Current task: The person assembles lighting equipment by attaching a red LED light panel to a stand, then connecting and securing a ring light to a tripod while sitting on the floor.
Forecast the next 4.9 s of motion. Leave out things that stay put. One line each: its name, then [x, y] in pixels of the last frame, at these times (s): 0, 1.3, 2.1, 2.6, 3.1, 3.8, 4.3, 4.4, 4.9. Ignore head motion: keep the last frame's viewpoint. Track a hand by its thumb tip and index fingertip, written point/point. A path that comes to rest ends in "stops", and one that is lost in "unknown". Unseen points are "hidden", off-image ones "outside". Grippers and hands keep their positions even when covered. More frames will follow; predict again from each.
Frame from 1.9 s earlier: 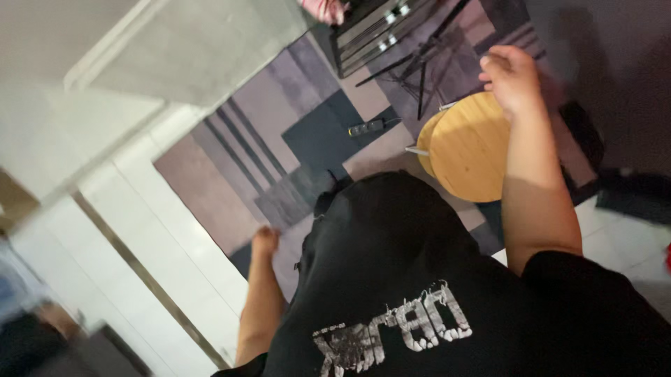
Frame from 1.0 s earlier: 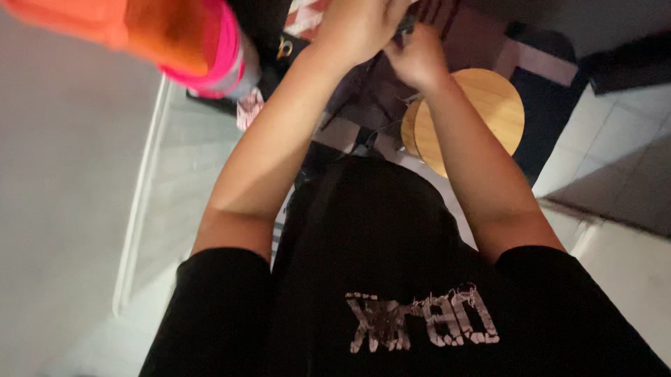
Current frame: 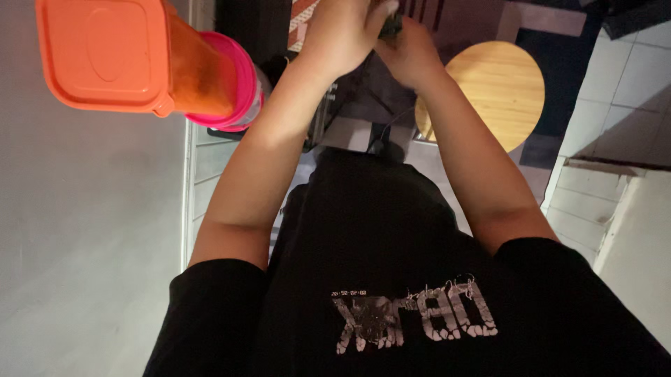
black tripod light stand: [386, 31] outside outside outside outside outside outside outside outside
left hand: [386, 4]/outside [314, 42]/[305, 29] outside outside outside outside outside outside outside

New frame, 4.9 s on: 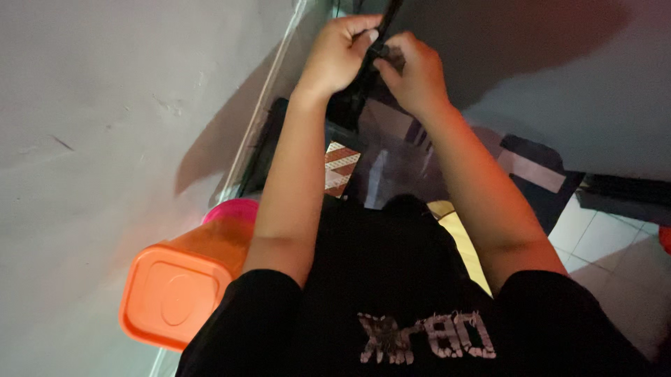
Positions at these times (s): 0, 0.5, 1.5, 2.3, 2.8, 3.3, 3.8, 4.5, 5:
black tripod light stand: [375, 50] [391, 68] [329, 77] [322, 78] [322, 82] [349, 105] [359, 101] stops
LED light panel: hidden hidden hidden hidden [389, 6] [325, 60] [349, 44] [327, 58] [327, 64]
red filter sheet: hidden hidden hidden hidden outside [350, 45] [365, 29] [351, 42] [350, 45]
left hand: [371, 39]/[381, 24] outside/[376, 16] [395, 9]/[379, 3] [389, 17]/[380, 12] [368, 63]/[366, 53] [357, 91]/[352, 87] [361, 88]/[355, 83] stops
right hand: [377, 67]/[389, 53] [405, 73]/[403, 72] [354, 110]/[357, 105] [356, 106]/[350, 113] [350, 111]/[349, 115] [348, 121]/[348, 120] [353, 110]/[355, 104] [355, 112]/[353, 110] [355, 108]/[351, 115]

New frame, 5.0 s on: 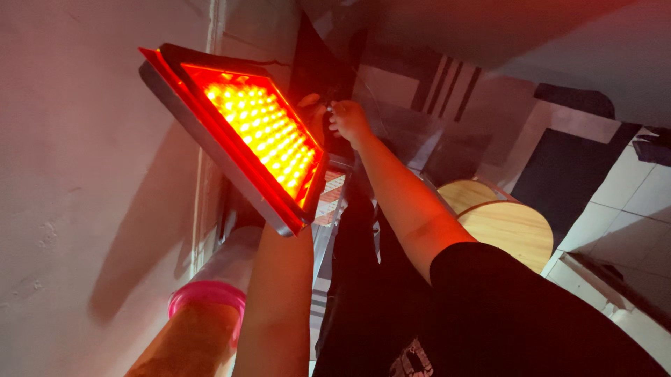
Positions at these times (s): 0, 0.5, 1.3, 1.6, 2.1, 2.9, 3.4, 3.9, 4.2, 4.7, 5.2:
black tripod light stand: [327, 108] [330, 106] [320, 99] [330, 87] hidden hidden hidden hidden hidden hidden hidden
LED light panel: [239, 136] [246, 143] [262, 105] [262, 105] [291, 105] [306, 99] [319, 104] [322, 96] [315, 100] [326, 99] [330, 109]
red filter sheet: [250, 132] [254, 138] [193, 124] [193, 124] [250, 117] [302, 102] [316, 100] [323, 93] [317, 98] [327, 97] [332, 106]
left hand: [321, 110]/[313, 97] [320, 113]/[310, 98] [267, 136]/[248, 107] [264, 253]/[64, 110] [318, 226]/[109, 69] [331, 153]/[238, 64] [332, 136]/[281, 69] [336, 129]/[290, 63] [327, 126]/[289, 65] [336, 123]/[294, 69] [337, 133]/[294, 75]
right hand: [333, 103]/[331, 111] [333, 107]/[333, 101] [344, 94]/[329, 112] [339, 80]/[332, 99] [349, 80]/[337, 93] [348, 87]/[337, 91] [337, 96]/[332, 95] [328, 113]/[330, 102] [326, 115]/[327, 100] [347, 106]/[348, 106] [344, 113]/[344, 110]

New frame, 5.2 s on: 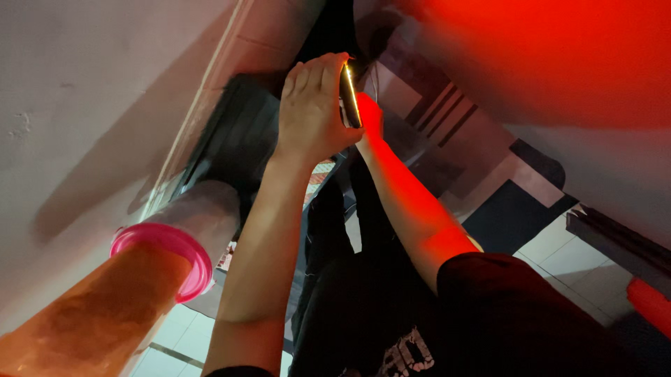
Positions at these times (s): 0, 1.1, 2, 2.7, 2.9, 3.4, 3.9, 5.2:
red filter sheet: [353, 93] [361, 77] [361, 76] [361, 78] [363, 78] [366, 70] [371, 57] hidden
left hand: [358, 123]/[343, 51] [355, 111]/[340, 42] [356, 114]/[335, 43] [346, 113]/[335, 43] [347, 126]/[335, 46] [345, 122]/[334, 47] [342, 133]/[296, 55] [274, 264]/[266, 240]
right hand: [352, 101]/[352, 98] [364, 87]/[346, 68] [372, 93]/[356, 68] [351, 96]/[349, 86] [353, 104]/[350, 99] [349, 87]/[343, 74] [376, 77]/[370, 73] unknown

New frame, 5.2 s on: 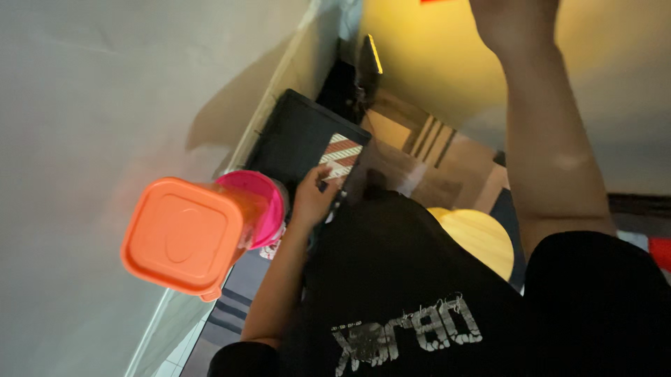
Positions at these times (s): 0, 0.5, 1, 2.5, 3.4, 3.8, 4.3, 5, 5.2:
red filter sheet: hidden [357, 168] [347, 159] [345, 147] [345, 147] [345, 147] [345, 147] [345, 147] hidden
left hand: [339, 182]/[329, 170] [346, 176]/[352, 172] [346, 174]/[335, 170] [363, 164]/[344, 149] [382, 214]/[377, 187] [363, 263]/[363, 242] [413, 340]/[415, 322] outside outside

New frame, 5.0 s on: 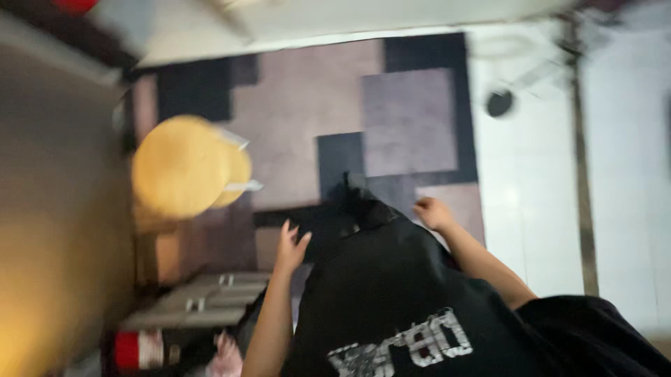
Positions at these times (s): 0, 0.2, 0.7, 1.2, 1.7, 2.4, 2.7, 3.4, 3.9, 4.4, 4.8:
ring light on round-base stand: [529, 79] [529, 79] [529, 79] [529, 79] outside outside outside outside [212, 6] outside outside
left hand: [311, 232]/[289, 215] [343, 235]/[335, 216] [462, 186]/[449, 166] [529, 104]/[522, 99] [543, 71]/[529, 53] [529, 129]/[497, 130] [480, 142]/[450, 144] [392, 189]/[375, 204] [346, 201]/[337, 217] [243, 198]/[240, 215] [253, 146]/[251, 165]
right hand: [413, 205]/[417, 202] [443, 222]/[447, 220] [572, 220]/[571, 217] outside outside outside outside outside outside outside outside

